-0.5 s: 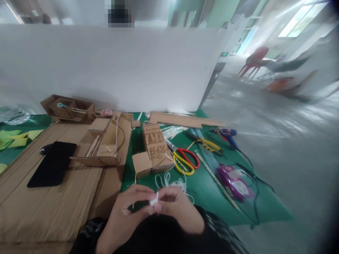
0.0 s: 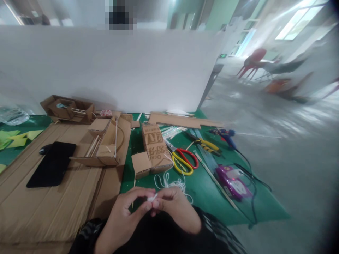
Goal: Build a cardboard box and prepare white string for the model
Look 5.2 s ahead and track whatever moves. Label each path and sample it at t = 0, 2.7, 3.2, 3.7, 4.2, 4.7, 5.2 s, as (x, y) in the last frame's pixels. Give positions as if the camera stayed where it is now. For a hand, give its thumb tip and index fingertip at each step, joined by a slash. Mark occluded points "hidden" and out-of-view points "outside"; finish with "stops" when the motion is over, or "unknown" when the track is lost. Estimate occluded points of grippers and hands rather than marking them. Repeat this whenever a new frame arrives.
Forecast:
scissors with red and yellow handles: (176, 153) hidden (154, 222) (155, 221) (167, 224) (176, 216) (172, 217)
small white plastic piece: (151, 200) (138, 195) (138, 191) (136, 192) (133, 194) (144, 217) hidden
left hand: (150, 200)/(154, 197) (136, 196)/(137, 197) (137, 194)/(137, 193) (135, 193)/(135, 191) (134, 193)/(135, 192) (146, 217)/(147, 213) (146, 218)/(149, 214)

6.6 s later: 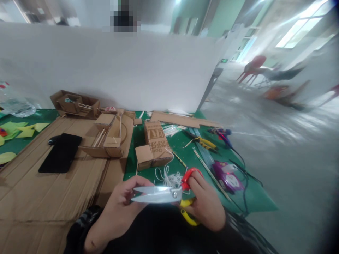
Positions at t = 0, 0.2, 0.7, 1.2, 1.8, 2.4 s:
scissors with red and yellow handles: (175, 195) (184, 186) (185, 182) (184, 183) (174, 185) (170, 189)
small white plastic piece: hidden (151, 191) (151, 195) (150, 192) (135, 183) (136, 178)
left hand: (152, 194)/(152, 190) (152, 189)/(152, 190) (148, 196)/(154, 193) (146, 194)/(151, 190) (135, 185)/(137, 180) (137, 180)/(139, 176)
right hand: (173, 193)/(183, 187) (181, 185)/(190, 180) (185, 183)/(192, 179) (185, 186)/(193, 185) (179, 190)/(183, 180) (186, 195)/(177, 183)

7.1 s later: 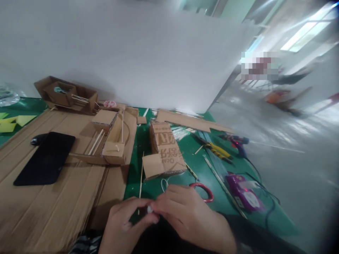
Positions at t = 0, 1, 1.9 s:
small white plastic piece: (150, 210) hidden (157, 212)
small thin pin: hidden (158, 202) (174, 202)
left hand: (155, 212)/(153, 207) (150, 205)/(156, 209) (158, 214)/(166, 211)
right hand: (159, 209)/(153, 214) (164, 199)/(162, 205) (165, 198)/(162, 204)

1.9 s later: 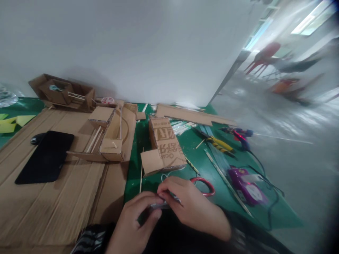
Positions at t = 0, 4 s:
scissors with red and yellow handles: (194, 189) (203, 219)
small thin pin: (173, 196) (155, 218)
left hand: (158, 208)/(165, 205) (155, 227)/(162, 206)
right hand: (164, 193)/(161, 198) (218, 242)/(220, 232)

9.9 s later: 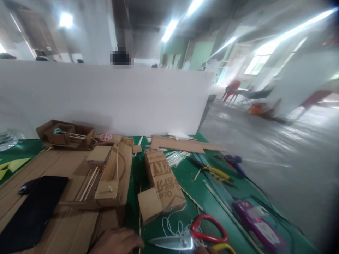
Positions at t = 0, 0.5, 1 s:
left hand: (136, 250)/(139, 248) (150, 239)/(155, 237) (148, 240)/(155, 236)

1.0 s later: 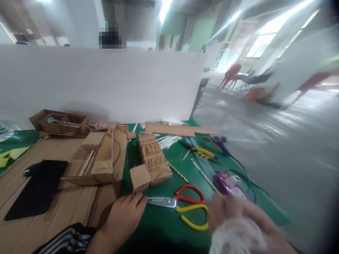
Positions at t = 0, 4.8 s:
left hand: (140, 205)/(146, 202) (139, 225)/(137, 206)

